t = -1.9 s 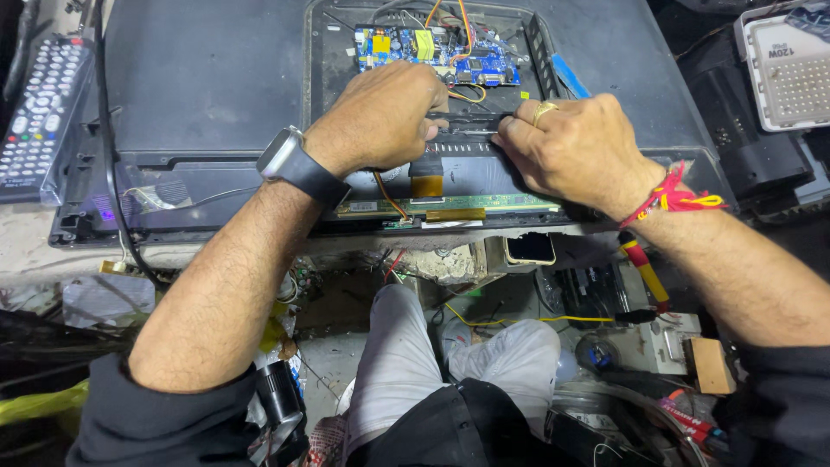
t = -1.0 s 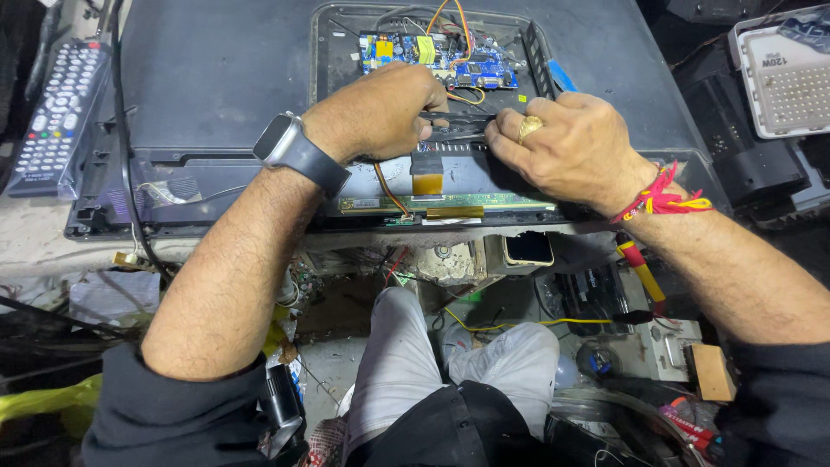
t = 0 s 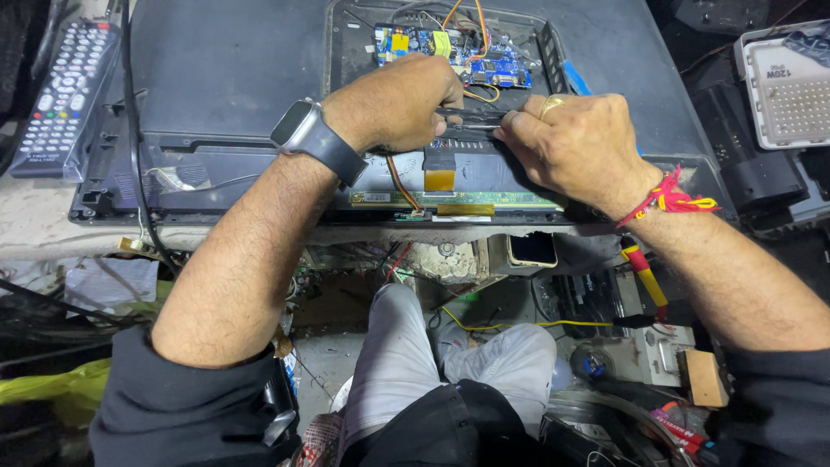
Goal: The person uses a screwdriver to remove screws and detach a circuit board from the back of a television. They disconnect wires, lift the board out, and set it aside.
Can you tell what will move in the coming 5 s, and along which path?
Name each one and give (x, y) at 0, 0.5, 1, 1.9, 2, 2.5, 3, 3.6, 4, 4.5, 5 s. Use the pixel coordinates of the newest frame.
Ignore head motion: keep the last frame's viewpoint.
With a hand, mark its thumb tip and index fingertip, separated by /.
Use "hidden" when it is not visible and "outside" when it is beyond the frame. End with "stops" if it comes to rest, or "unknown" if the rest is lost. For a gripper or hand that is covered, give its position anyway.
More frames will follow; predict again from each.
red-handled cutting pliers: (495, 127) (490, 124) (538, 119) (553, 144) (537, 143) (514, 135) (559, 131) (511, 113) stops
left hand: (443, 129)/(450, 116) (441, 126)/(450, 118) (456, 131)/(454, 110) (464, 120)/(513, 47) (465, 119)/(512, 45) (463, 122)/(520, 35) (477, 120)/(479, 108) (481, 121)/(473, 109) (484, 118)/(487, 104) (483, 117)/(482, 104) (482, 108)/(484, 102)
right hand: (504, 138)/(522, 134) (517, 126)/(531, 119) (543, 129)/(557, 124) (553, 158)/(564, 148) (541, 154)/(550, 148) (517, 144)/(527, 141) (559, 136)/(573, 133) (494, 117)/(498, 101) stops

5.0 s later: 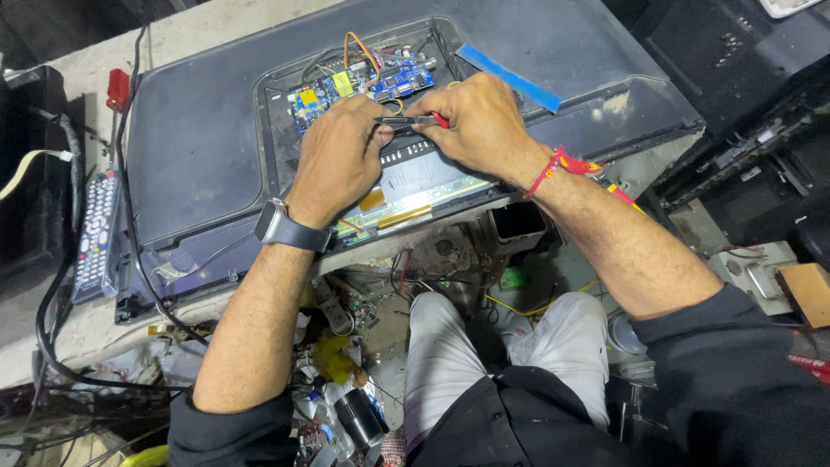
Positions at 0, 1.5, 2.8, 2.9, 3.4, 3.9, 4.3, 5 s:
red-handled cutting pliers: (428, 119) (485, 96) (480, 104) (480, 103) (480, 106) (482, 103) (478, 104) (475, 106)
left hand: (391, 125)/(392, 118) (417, 117)/(410, 112) (429, 121)/(414, 132) (430, 122)/(416, 134) (430, 122)/(415, 133) (432, 121)/(418, 131) stops
right hand: (412, 126)/(407, 114) (498, 91)/(499, 82) (487, 100)/(500, 97) stops

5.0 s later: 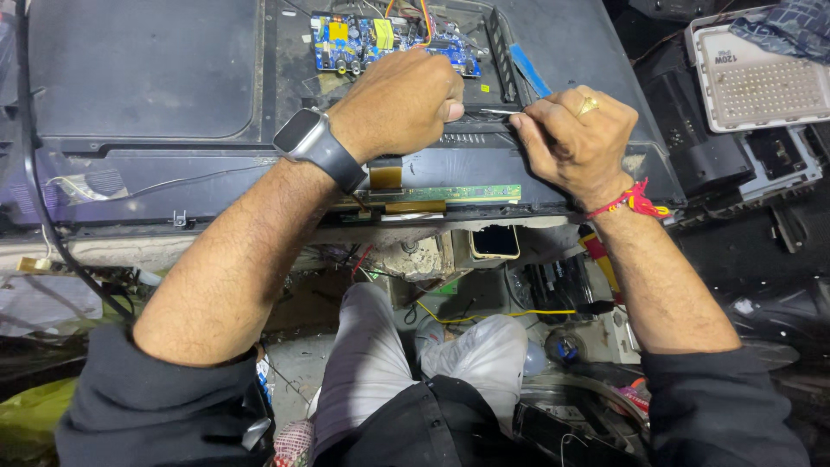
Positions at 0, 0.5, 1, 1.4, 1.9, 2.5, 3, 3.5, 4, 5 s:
red-handled cutting pliers: (507, 113) (507, 113) (578, 81) (581, 86) (580, 93) (572, 79) (595, 21) outside stops
blue circuit board: (397, 44) (397, 44) (397, 44) (397, 44) (397, 44) (397, 44) (397, 44) (397, 44) (391, 54) (411, 88)
flat blue strip: (532, 75) (532, 75) (532, 75) (532, 75) (543, 76) (565, 55) (570, 24) stops
left hand: (457, 112)/(444, 114) (457, 111)/(441, 117) (462, 106)/(447, 104) (483, 80)/(514, 71) (478, 44)/(481, 34) outside outside/(284, 27) (268, 28)/(257, 28) (321, 62)/(302, 44) (340, 89)/(330, 59)
right hand: (516, 114)/(532, 119) (510, 114)/(529, 118) (573, 85)/(580, 86) (571, 104)/(578, 88) (526, 131)/(573, 98) (537, 94)/(561, 77) (564, 52)/(587, 26) (562, 37)/(569, 21) (470, 74)/(469, 37) (513, 101)/(501, 75)

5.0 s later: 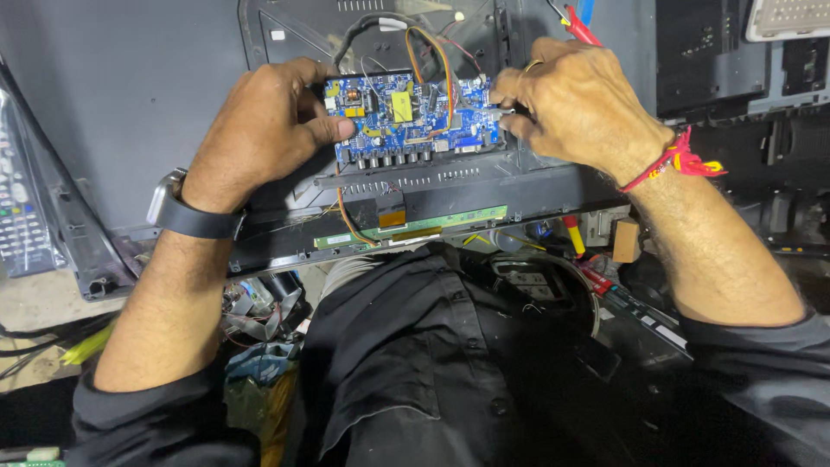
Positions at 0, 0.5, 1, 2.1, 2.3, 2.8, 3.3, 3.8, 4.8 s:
left hand: (347, 128)/(332, 82) (352, 129)/(337, 82) (356, 133)/(339, 84) (369, 116)/(345, 73) (369, 130)/(337, 93) (361, 142)/(335, 99) (357, 139)/(343, 87) (360, 119)/(339, 73) (369, 158)/(351, 91)
right hand: (511, 124)/(503, 98) (515, 127)/(506, 108) (510, 132)/(510, 117) (554, 123)/(567, 91) (547, 129)/(559, 100) (518, 130)/(520, 106) (521, 132)/(517, 118) (519, 133)/(512, 123) (519, 126)/(511, 114)

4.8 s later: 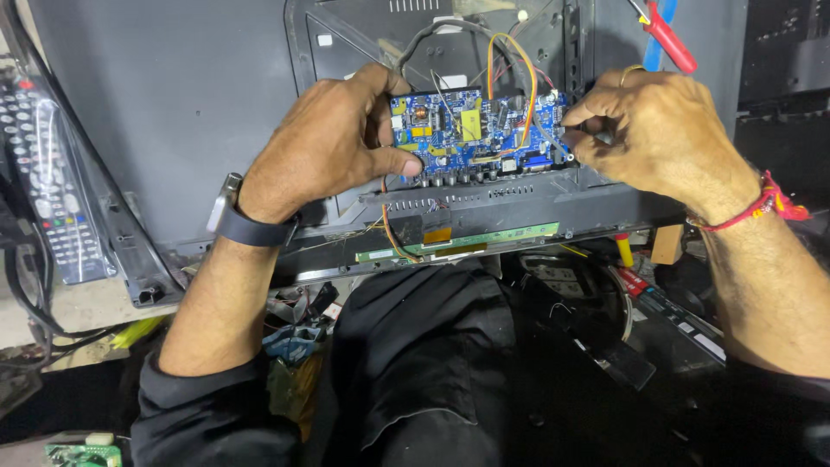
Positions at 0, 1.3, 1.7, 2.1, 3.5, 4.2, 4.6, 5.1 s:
blue circuit board: (477, 132) (482, 125) (483, 123) (482, 124) (487, 144) (486, 133) (490, 147) (483, 132)
left hand: (417, 173)/(401, 102) (421, 154)/(397, 92) (426, 172)/(405, 82) (415, 195)/(395, 61) (419, 167)/(419, 66) (426, 179)/(418, 68) (428, 160)/(429, 69) (422, 160)/(420, 62)
right hand: (578, 138)/(570, 125) (484, 175)/(493, 166) (474, 186)/(482, 162) (473, 184)/(478, 166) (541, 236)/(552, 236) (573, 150)/(571, 139) (619, 136)/(624, 127) (561, 142)/(560, 130)

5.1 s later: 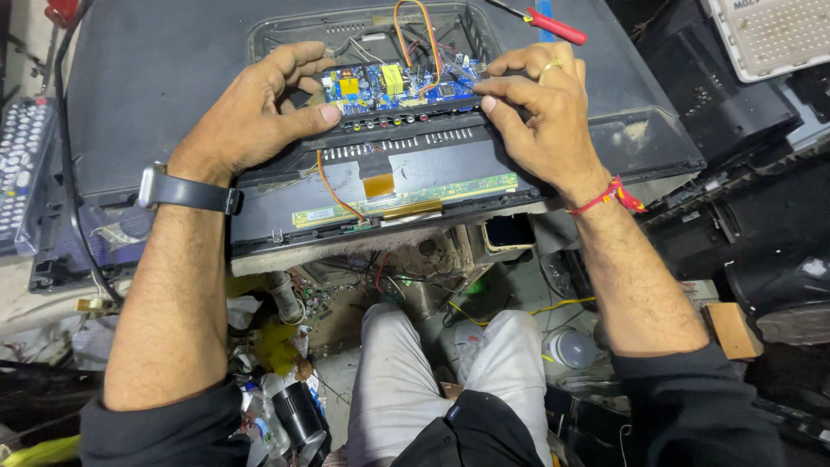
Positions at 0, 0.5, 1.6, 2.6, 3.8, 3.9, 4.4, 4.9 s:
blue circuit board: (406, 90) (405, 90) (408, 88) (409, 84) (408, 91) (409, 90) (416, 108) (419, 104)
left hand: (349, 114)/(339, 38) (350, 134)/(336, 35) (349, 144)/(320, 21) (319, 55)/(313, 23) (333, 95)/(340, 85) (330, 101)/(334, 90) (340, 136)/(331, 113) (339, 137)/(333, 105)
right hand: (490, 103)/(483, 89) (482, 102)/(483, 99) (524, 94)/(528, 79) (529, 92)/(534, 77) (508, 177)/(551, 107) (517, 204)/(556, 122) (532, 230)/(567, 146) (531, 228)/(561, 153)

